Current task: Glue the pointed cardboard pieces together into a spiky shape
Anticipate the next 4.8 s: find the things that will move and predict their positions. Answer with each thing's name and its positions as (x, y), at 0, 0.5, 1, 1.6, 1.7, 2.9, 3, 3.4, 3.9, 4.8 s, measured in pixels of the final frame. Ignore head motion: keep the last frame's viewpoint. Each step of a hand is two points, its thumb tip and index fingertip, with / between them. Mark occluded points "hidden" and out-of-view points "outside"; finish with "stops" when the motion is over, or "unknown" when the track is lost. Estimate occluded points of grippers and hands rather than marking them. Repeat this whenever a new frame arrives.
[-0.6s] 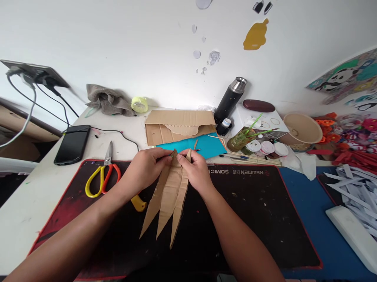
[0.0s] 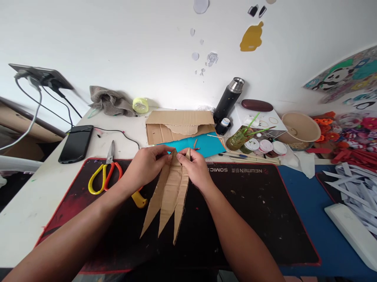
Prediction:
left hand: (172, 154)/(176, 151) (172, 156)/(175, 153) (173, 157)/(176, 153) (173, 157)/(178, 152) (172, 157)/(177, 151) (173, 159)/(175, 145) (173, 159)/(175, 146) (174, 159)/(174, 147) (174, 157)/(171, 158) (174, 158)/(173, 159)

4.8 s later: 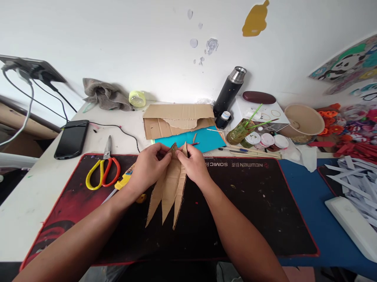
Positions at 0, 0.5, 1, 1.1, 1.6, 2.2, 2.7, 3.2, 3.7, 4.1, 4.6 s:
left hand: (172, 153)/(172, 154) (172, 152)/(172, 154) (171, 151)/(167, 156) (171, 151)/(167, 156) (168, 148)/(163, 159) (171, 151)/(166, 157) (169, 149)/(165, 160) (173, 152)/(168, 157) (168, 148)/(166, 157) (172, 154)/(171, 154) (171, 152)/(172, 153)

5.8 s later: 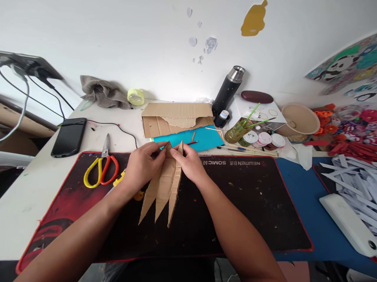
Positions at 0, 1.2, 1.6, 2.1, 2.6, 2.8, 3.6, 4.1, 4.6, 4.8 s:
pointed three-pronged cardboard piece: (166, 181) (169, 184) (170, 184) (172, 184) (174, 184) (174, 184) (175, 185) (171, 184) (168, 178) (169, 176)
left hand: (165, 149)/(168, 144) (171, 150)/(171, 152) (172, 151)/(172, 153) (172, 152)/(175, 149) (173, 153)/(177, 148) (174, 153)/(178, 149) (174, 153)/(178, 149) (169, 159)/(176, 146) (164, 155)/(172, 141) (163, 155)/(170, 140)

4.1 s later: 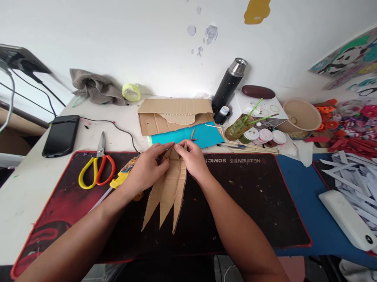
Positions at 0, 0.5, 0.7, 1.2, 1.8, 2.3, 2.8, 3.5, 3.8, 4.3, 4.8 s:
pointed three-pronged cardboard piece: (170, 183) (167, 177) (168, 175) (168, 176) (171, 174) (172, 174) (167, 178) (164, 184) (165, 184) (166, 184) (169, 185)
left hand: (167, 158)/(175, 144) (162, 154)/(170, 139) (162, 154)/(168, 138) (166, 150)/(163, 149) (166, 153)/(165, 151) (168, 154)/(167, 152) (166, 146)/(163, 149) (168, 146)/(166, 149) (168, 147)/(168, 150) (170, 146)/(169, 150) (170, 148)/(172, 148)

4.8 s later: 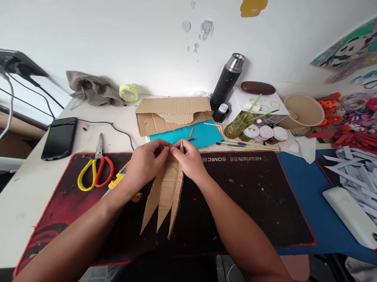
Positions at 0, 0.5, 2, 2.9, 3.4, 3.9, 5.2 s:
pointed three-pronged cardboard piece: (168, 186) (171, 186) (174, 180) stops

